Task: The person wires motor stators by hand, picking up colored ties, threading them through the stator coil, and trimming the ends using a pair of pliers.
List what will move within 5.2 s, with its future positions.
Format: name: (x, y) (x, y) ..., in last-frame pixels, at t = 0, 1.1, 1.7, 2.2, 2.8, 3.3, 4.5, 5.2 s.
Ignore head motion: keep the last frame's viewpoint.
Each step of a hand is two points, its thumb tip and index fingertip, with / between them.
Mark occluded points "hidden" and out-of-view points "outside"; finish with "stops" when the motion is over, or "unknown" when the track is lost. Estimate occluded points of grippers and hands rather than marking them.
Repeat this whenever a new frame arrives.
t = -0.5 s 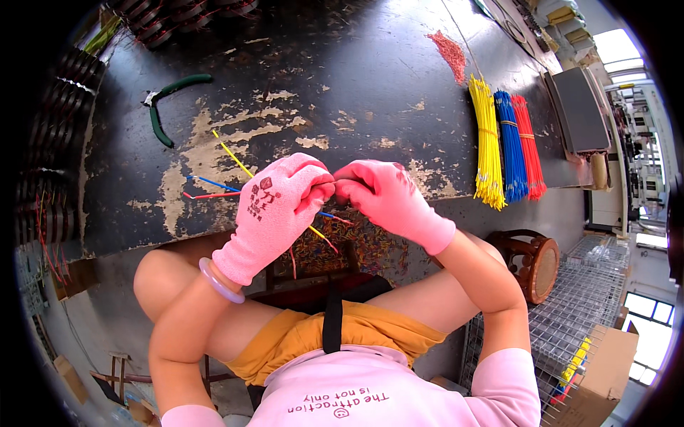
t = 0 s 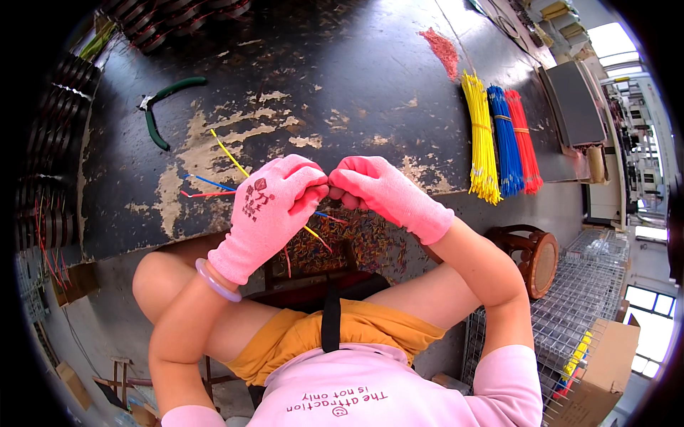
round motor stator with colored wires: (289, 203) (287, 207) (287, 207) (287, 207) (284, 206) (274, 202) (251, 158) (253, 146)
green-handled cutting pliers: (159, 106) (159, 106) (159, 106) (159, 106) (159, 106) (159, 106) (355, 84) (347, 159)
left hand: (315, 193)/(319, 182) (316, 195)/(318, 188) (315, 193)/(316, 187) (315, 192)/(316, 185) (302, 203)/(310, 181) (270, 245)/(296, 169) (265, 189)/(251, 118) (245, 183)/(260, 116)
right hand: (335, 177)/(331, 190) (337, 189)/(338, 195) (335, 192)/(335, 199) (344, 192)/(347, 187) (319, 190)/(332, 191) (319, 179)/(334, 189) (364, 110)/(333, 100) (347, 166)/(346, 185)

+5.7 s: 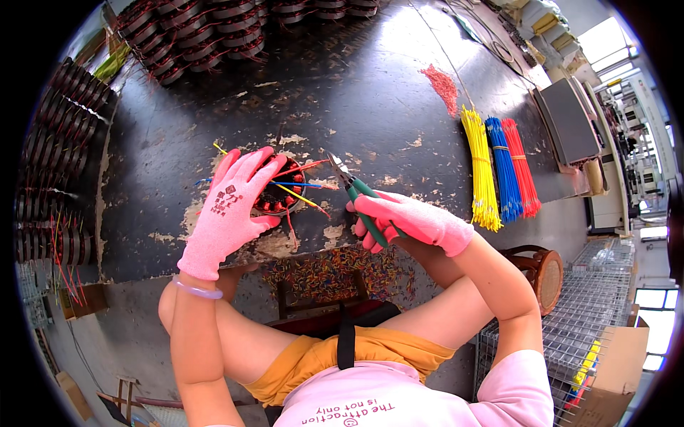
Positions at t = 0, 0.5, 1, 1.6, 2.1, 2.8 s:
green-handled cutting pliers: (357, 194) (374, 197) (356, 189) (356, 194) (355, 182) (354, 193)
left hand: (269, 218)/(283, 158) (278, 218)/(271, 152) (282, 219)/(276, 156) (278, 215)/(263, 153) (283, 216)/(268, 150) (294, 210)/(253, 153)
right hand: (358, 200)/(351, 212) (376, 202)/(366, 221) (356, 193)/(354, 209) (359, 194)/(348, 214) (355, 177)/(348, 201) (355, 186)/(342, 213)

